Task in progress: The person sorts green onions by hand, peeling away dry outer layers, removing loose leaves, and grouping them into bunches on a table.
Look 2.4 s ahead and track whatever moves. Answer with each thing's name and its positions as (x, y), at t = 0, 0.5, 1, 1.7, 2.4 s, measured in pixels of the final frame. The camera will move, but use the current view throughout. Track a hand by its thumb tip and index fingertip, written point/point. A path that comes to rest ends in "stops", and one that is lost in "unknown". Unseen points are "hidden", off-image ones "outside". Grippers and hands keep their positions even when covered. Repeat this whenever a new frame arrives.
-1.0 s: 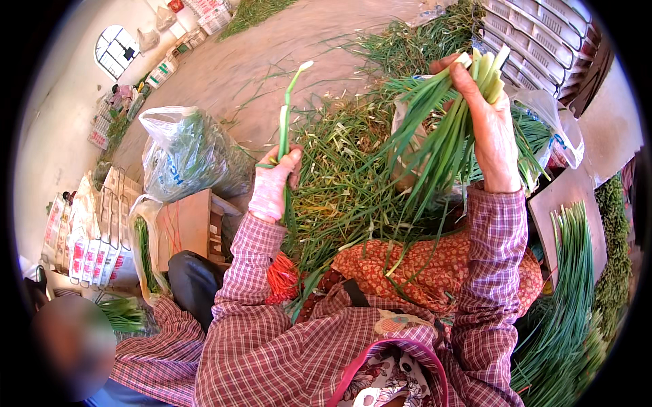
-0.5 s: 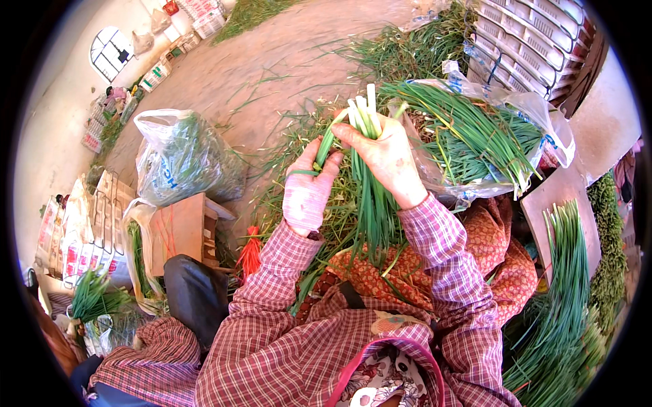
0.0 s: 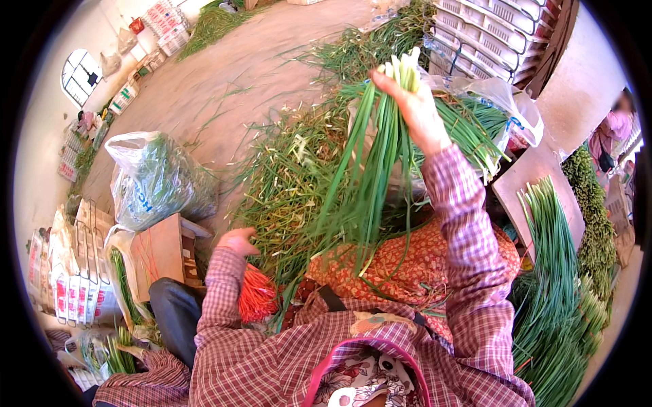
bunch of green onions: (385, 142) (370, 155) (369, 162) (373, 164) (385, 158)
single green onion: hidden hidden (317, 172) (277, 171) (265, 177)
single green onion: hidden hidden hidden (322, 164) (305, 175)
left hand: (258, 251)/(253, 233) (331, 120)/(331, 95) (355, 143)/(349, 124) (314, 132)/(309, 121) (296, 145)/(295, 133)
right hand: (377, 78)/(375, 71) (358, 98)/(352, 93) (344, 109)/(341, 104) (337, 117)/(336, 115) (352, 114)/(358, 101)

